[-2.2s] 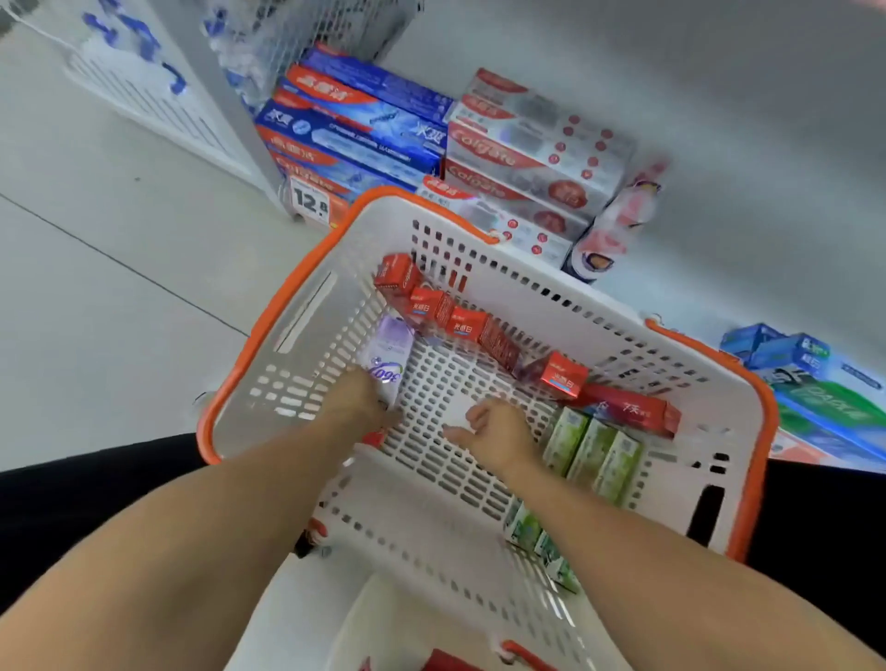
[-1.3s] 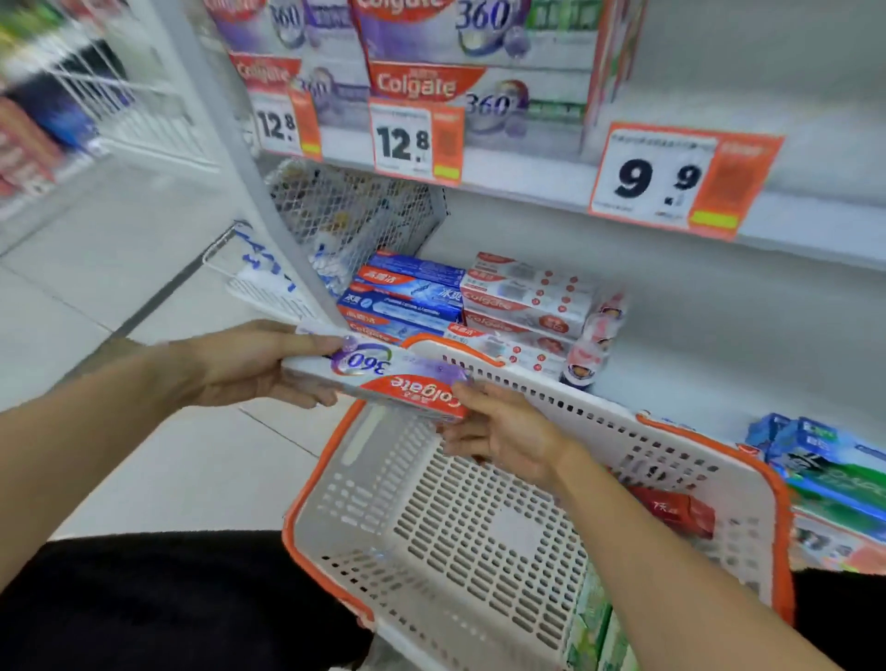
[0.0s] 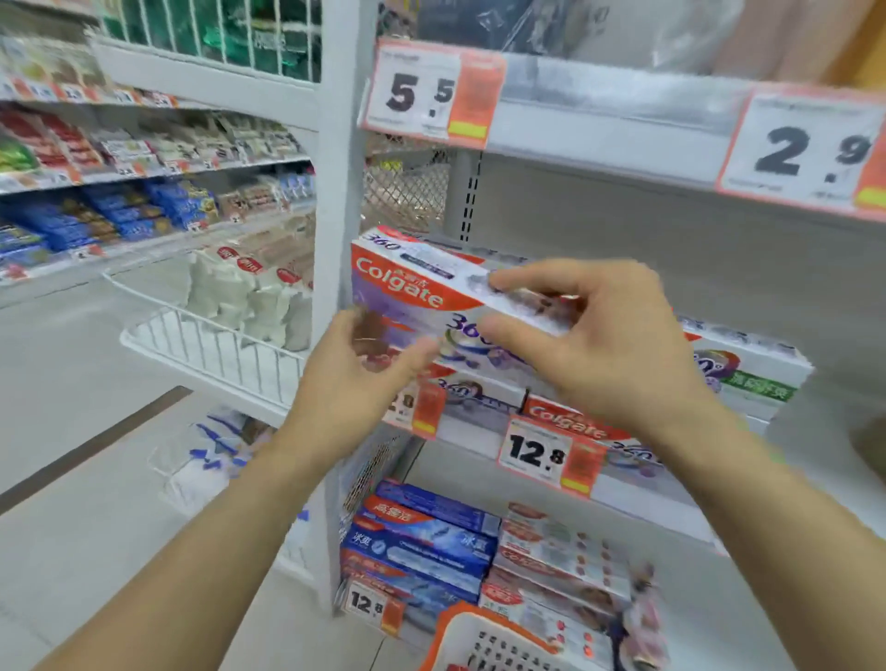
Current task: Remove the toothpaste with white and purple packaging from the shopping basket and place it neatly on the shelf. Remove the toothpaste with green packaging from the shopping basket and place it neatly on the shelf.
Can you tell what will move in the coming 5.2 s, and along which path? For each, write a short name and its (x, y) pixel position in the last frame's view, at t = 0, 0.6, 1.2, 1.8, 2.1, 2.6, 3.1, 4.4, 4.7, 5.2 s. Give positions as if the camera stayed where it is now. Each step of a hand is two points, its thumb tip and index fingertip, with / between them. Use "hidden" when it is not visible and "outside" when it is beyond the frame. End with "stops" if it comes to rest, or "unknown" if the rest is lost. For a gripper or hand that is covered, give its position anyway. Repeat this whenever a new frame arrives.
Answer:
white and purple Colgate toothpaste box: (457, 311) (449, 285) (467, 289) (470, 290) (470, 293) (466, 292) (468, 291) (468, 291) hidden hidden
left hand: (435, 344)/(398, 320) (427, 333)/(377, 281) (420, 301)/(384, 282) (415, 299)/(399, 277) (414, 298)/(394, 276) (410, 297)/(389, 271) (506, 304)/(456, 242) outside outside outside
right hand: (482, 320)/(484, 287) (463, 299)/(466, 263) (520, 343)/(484, 252) (521, 362)/(491, 254) (514, 354)/(490, 246) (510, 348)/(495, 246) (601, 376)/(593, 262) outside outside outside

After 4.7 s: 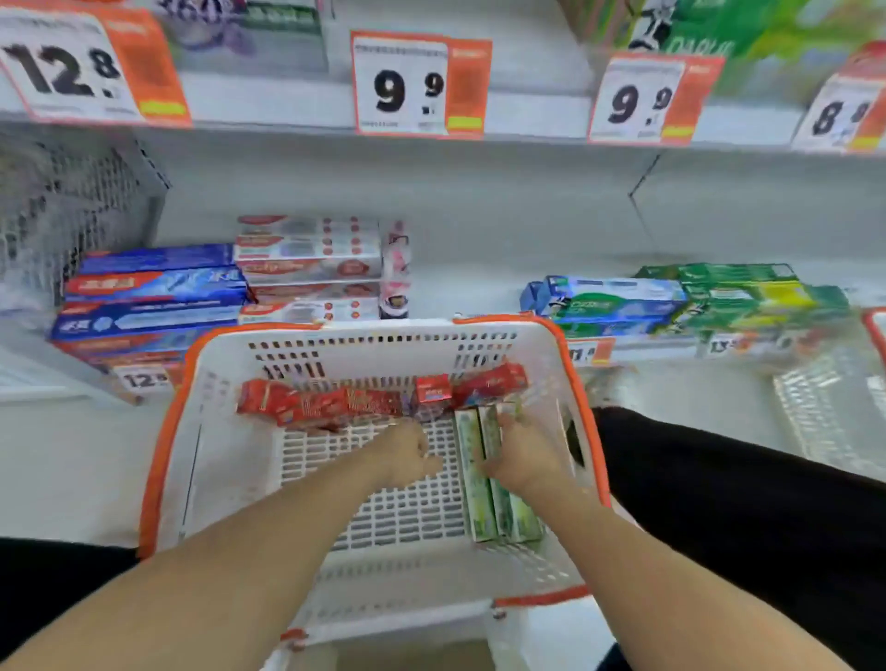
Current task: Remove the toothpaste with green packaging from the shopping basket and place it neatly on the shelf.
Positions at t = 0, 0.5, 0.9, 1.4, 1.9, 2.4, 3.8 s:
green Darlie toothpaste box: (475, 475) (472, 471) (458, 477) (437, 492) (448, 439) (477, 350) outside
green Darlie toothpaste box: (519, 477) (500, 467) (493, 477) (481, 486) (501, 435) (540, 348) outside
left hand: (445, 462)/(425, 465) (482, 483)/(465, 482) (453, 489)/(447, 477) (458, 494)/(431, 485) (484, 451)/(469, 426) (532, 354)/(522, 324) outside
right hand: (477, 462)/(499, 423) (487, 479)/(516, 455) (472, 480)/(489, 463) (461, 486)/(473, 476) (490, 436)/(478, 413) (540, 345)/(542, 290) outside

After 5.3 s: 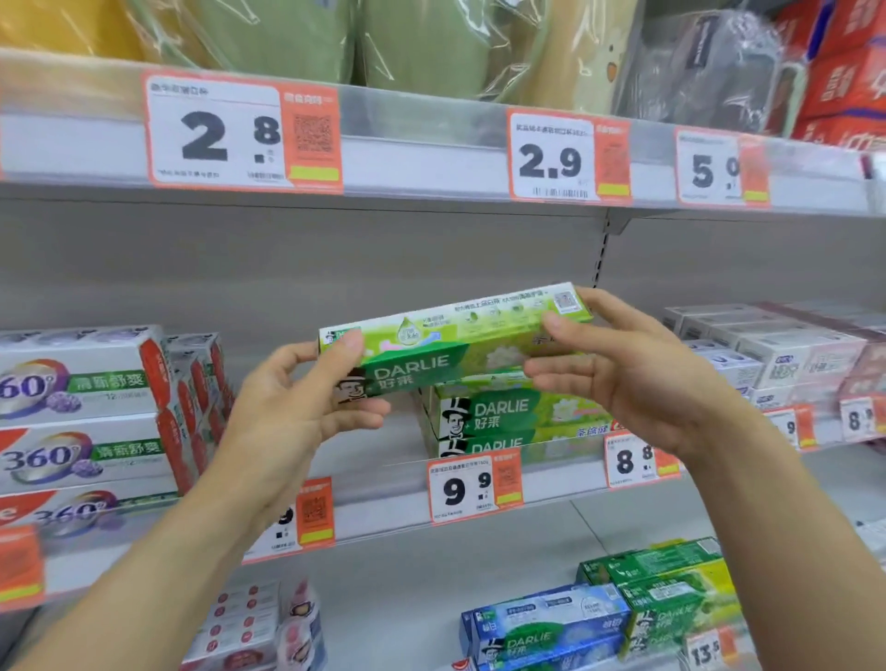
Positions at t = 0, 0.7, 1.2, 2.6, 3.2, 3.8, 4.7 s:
green Darlie toothpaste box: (454, 342) (505, 344) (511, 346) hidden hidden (513, 333) (513, 333)
green Darlie toothpaste box: hidden hidden hidden outside outside (429, 627) (537, 353)
left hand: (355, 345)/(354, 350) (429, 349)/(433, 346) (439, 351)/(437, 320) outside outside (320, 627)/(350, 617) (460, 362)/(439, 321)
right hand: (554, 319)/(554, 294) (560, 326)/(581, 317) (569, 341)/(563, 300) outside outside (520, 544)/(520, 594) (606, 347)/(634, 307)

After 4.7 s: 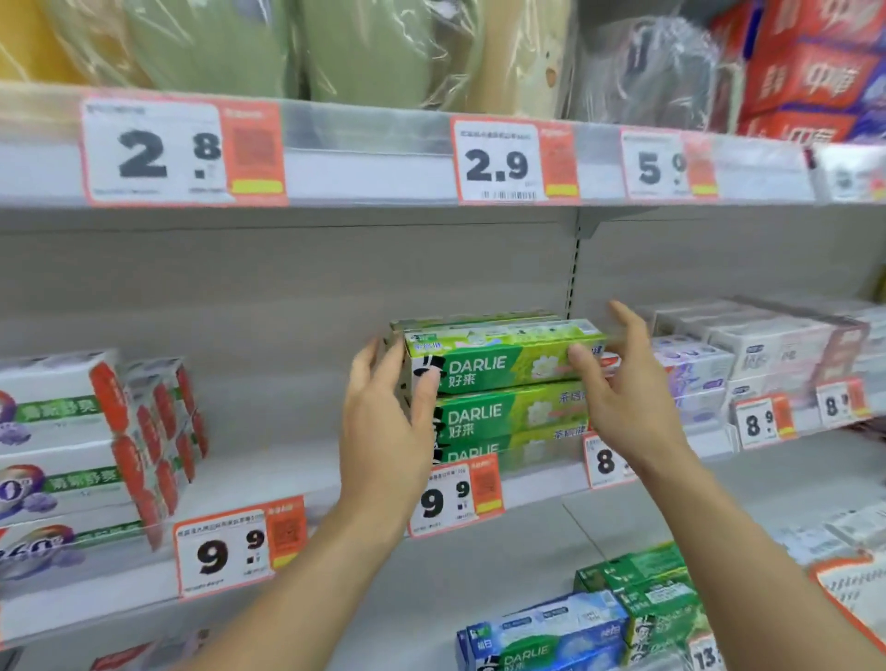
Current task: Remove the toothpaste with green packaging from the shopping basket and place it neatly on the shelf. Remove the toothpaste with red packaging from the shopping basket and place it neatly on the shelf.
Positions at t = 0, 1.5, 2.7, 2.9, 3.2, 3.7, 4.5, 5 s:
green Darlie toothpaste box: (507, 356) (487, 365) (507, 364) stops
left hand: (428, 368)/(405, 329) (456, 393)/(423, 335) outside outside outside outside outside (216, 654)/(264, 634)
right hand: (573, 345)/(599, 304) (509, 402)/(487, 312) outside/(331, 657) outside outside outside (245, 628)/(248, 610) (260, 600)/(272, 573)

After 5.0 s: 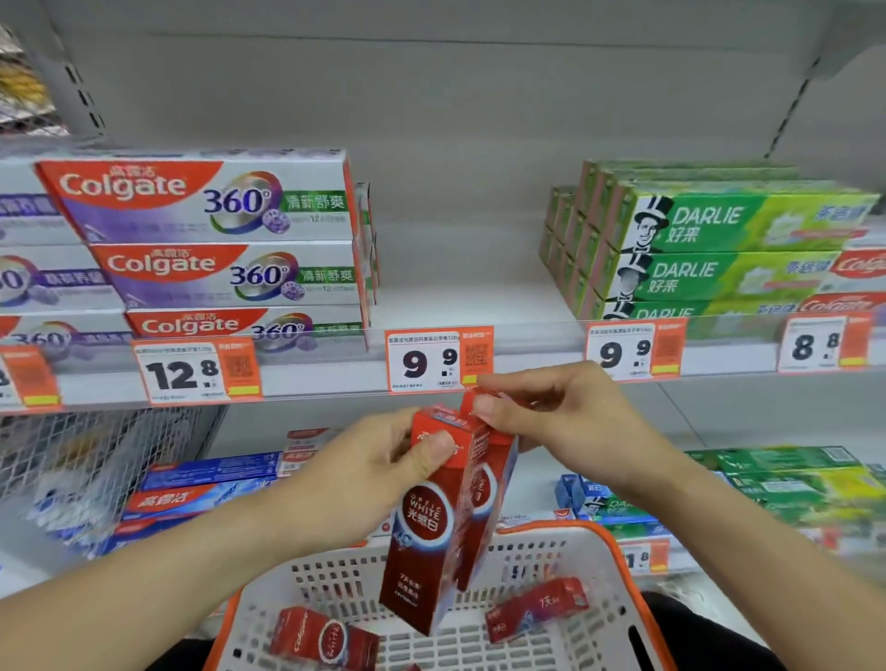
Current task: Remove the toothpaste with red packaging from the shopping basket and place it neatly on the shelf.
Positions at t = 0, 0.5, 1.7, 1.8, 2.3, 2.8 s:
red Colgate Optic White toothpaste box: (429, 519) (459, 538) (396, 252) (394, 252) (400, 258) (391, 251)
red Colgate Optic White toothpaste box: (485, 491) (495, 511) (401, 160) (392, 158) (392, 164) (384, 159)
left hand: (453, 434)/(472, 431) (480, 459)/(478, 426) (341, 316)/(274, 210) (341, 316)/(281, 214) (343, 325)/(281, 216) (341, 322)/(285, 223)
right hand: (479, 403)/(474, 386) (465, 509)/(449, 393) (383, 254)/(420, 128) (378, 249)/(407, 149) (383, 318)/(392, 242) (407, 293)/(441, 195)

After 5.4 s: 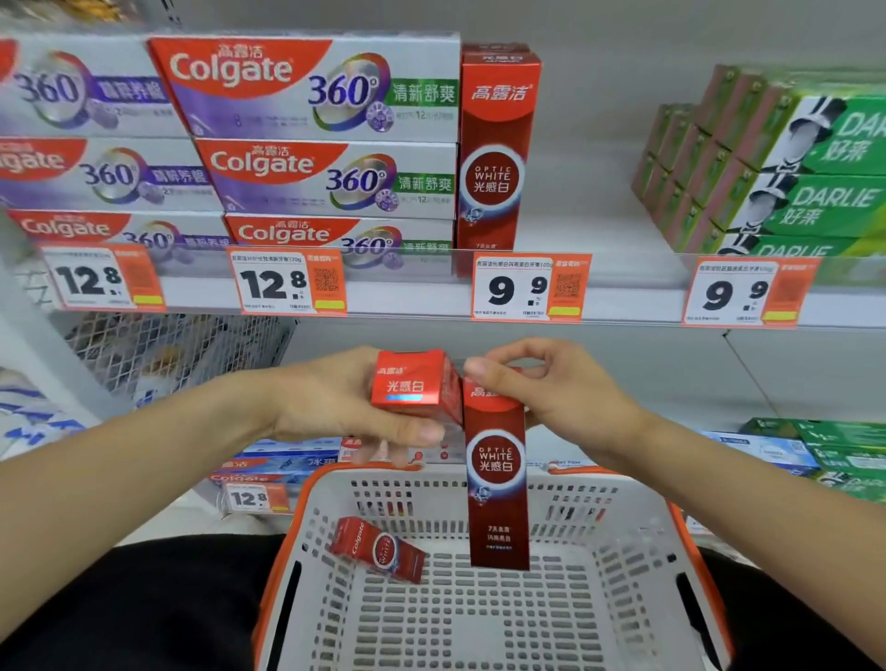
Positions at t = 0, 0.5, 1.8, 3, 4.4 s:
red Colgate Optic White toothpaste box: (497, 470) (496, 452) (561, 187) (536, 206) (562, 208)
red Colgate Optic White toothpaste box: (415, 387) (431, 430) (506, 358) (619, 180) (622, 210)
left hand: (436, 446)/(450, 419) (491, 388)/(503, 375) (540, 362)/(510, 263) (562, 140)/(565, 60) (359, 563)/(375, 504)
right hand: (471, 370)/(479, 370) (500, 323)/(498, 349) (573, 99)/(588, 51) (673, 104)/outside (423, 582)/(433, 556)

